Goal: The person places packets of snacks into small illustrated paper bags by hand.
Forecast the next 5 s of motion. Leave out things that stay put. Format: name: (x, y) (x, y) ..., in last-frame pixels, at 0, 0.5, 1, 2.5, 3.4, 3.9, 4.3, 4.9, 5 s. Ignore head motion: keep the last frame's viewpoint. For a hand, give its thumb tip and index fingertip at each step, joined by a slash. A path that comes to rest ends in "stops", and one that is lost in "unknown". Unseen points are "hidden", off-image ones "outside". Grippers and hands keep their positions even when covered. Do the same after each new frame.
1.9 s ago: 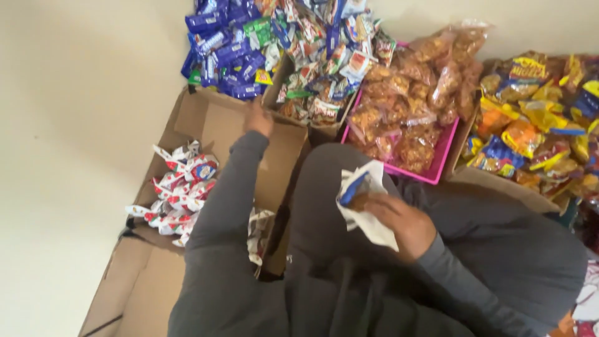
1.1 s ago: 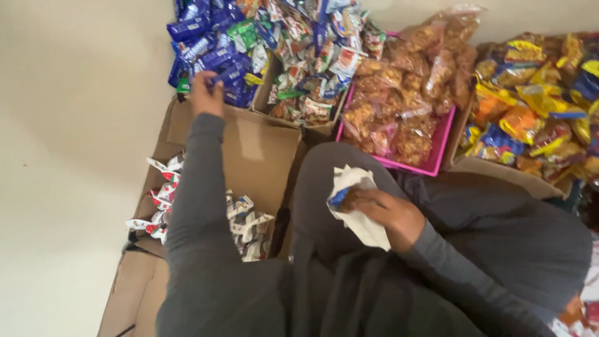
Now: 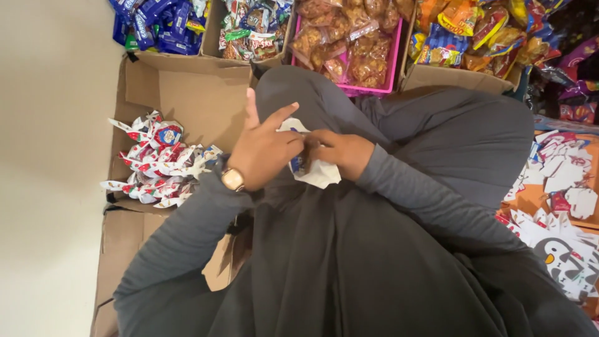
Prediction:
white penguin bag with long ears: (309, 159) (318, 155) (317, 149) (379, 158) (384, 156) (402, 165) (433, 169) (435, 155) (438, 154)
small blue snack packet: (297, 159) (307, 150) (307, 151) (374, 154) hidden hidden hidden hidden hidden
left hand: (295, 139)/(298, 144) (283, 150)/(247, 91) (297, 130)/(301, 129) (360, 160)/(348, 123) (365, 132)/(374, 133) (379, 128)/(394, 122) (425, 141)/(425, 139) (423, 128)/(424, 130) (425, 127)/(426, 130)
right hand: (310, 171)/(308, 160) (323, 158)/(318, 150) (339, 134)/(332, 133) (427, 114)/(417, 111) (437, 116)/(425, 117) (423, 157)/(432, 130) (462, 147)/(507, 118) (500, 175)/(511, 178) (495, 175)/(498, 177)

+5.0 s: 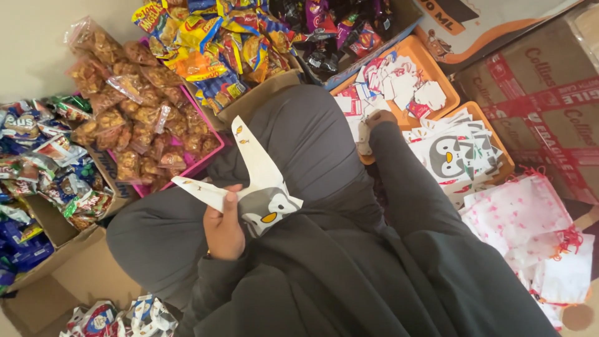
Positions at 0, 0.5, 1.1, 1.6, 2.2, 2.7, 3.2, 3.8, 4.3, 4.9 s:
white penguin bag with long ears: (265, 199) (260, 204) (238, 239) (205, 259) (200, 267) (200, 279) (208, 277) (207, 278) (194, 288) (198, 288)
small illustrated gift tag: hidden (398, 92) (272, 186) (225, 217) (228, 235) (201, 241) (226, 232) (218, 266) (210, 297) (225, 299)
left hand: (232, 195)/(240, 190) (226, 201)/(236, 196) (215, 241)/(229, 234) (191, 255)/(203, 244) (181, 261)/(196, 250) (181, 269)/(197, 261) (181, 272)/(198, 263) (186, 268)/(201, 261) (174, 270)/(192, 258) (169, 272)/(187, 259)
right hand: (368, 121)/(373, 120) (399, 88)/(402, 83) (269, 171)/(251, 144) (244, 208)/(208, 193) (213, 220)/(216, 206) (207, 252)/(183, 222) (230, 230)/(221, 226) (210, 260)/(210, 256) (206, 267)/(166, 256) (208, 277)/(176, 271)

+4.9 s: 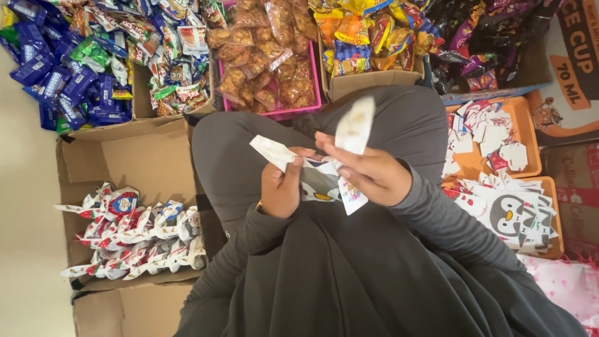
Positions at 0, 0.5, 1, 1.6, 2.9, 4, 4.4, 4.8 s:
white penguin bag with long ears: (320, 179) (318, 177) (312, 170) (315, 169) (323, 173) (316, 177) (312, 154) (308, 168)
small illustrated gift tag: (352, 194) (347, 190) (342, 184) (344, 180) (351, 194) (344, 196) (318, 180) (317, 200)
left hand: (298, 155)/(312, 154) (287, 150)/(308, 148) (278, 144)/(290, 131) (292, 145)/(280, 129) (308, 155)/(304, 117) (309, 159)/(315, 147) (289, 130)/(285, 124) (307, 153)/(299, 134)
right hand: (341, 171)/(326, 149) (331, 166)/(332, 137) (337, 157)/(347, 109) (334, 149)/(322, 125) (334, 144)/(335, 105) (336, 157)/(321, 162) (322, 180)/(317, 175) (321, 174)/(312, 170)

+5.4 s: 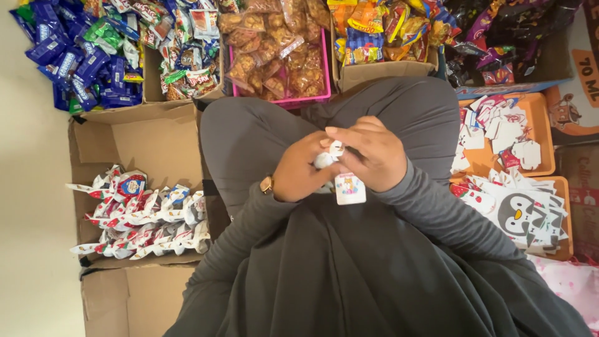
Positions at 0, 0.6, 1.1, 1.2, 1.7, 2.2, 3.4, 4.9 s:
white penguin bag with long ears: (328, 164) (303, 149) (293, 180) (282, 179) (144, 172) (136, 177) (141, 172) (141, 172)
small illustrated gift tag: (349, 188) (302, 167) (239, 210) (231, 205) (148, 171) (142, 177) hidden hidden
flat white penguin bag with long ears: (519, 213) (519, 213) (519, 213) (519, 213) (519, 213) (519, 213) (519, 213) (566, 197)
left hand: (351, 167)/(342, 149) (296, 136)/(302, 132) (279, 175)/(279, 162) (259, 173)/(258, 166) (131, 174)/(126, 158) (143, 178)/(132, 176) (217, 89)/(215, 88) (227, 90)/(223, 93)
right hand: (335, 149)/(330, 130) (316, 169)/(324, 147) (313, 187)/(296, 146) (313, 185)/(290, 135) (322, 111)/(319, 96) (311, 108)/(307, 98) (537, 163)/(542, 159) (585, 198)/(581, 202)

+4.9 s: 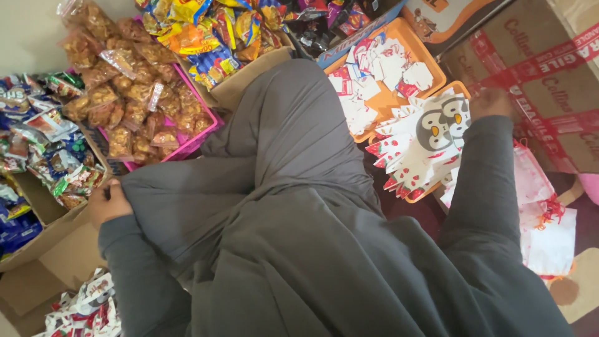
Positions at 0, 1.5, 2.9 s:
flat white penguin bag with long ears: (454, 116) (215, 188) (171, 201)
left hand: (114, 180)/(115, 182) (193, 156)/(212, 154) (189, 182)/(181, 156)
right hand: (481, 99)/(481, 102) (237, 203)/(232, 212) (212, 221)/(190, 215)

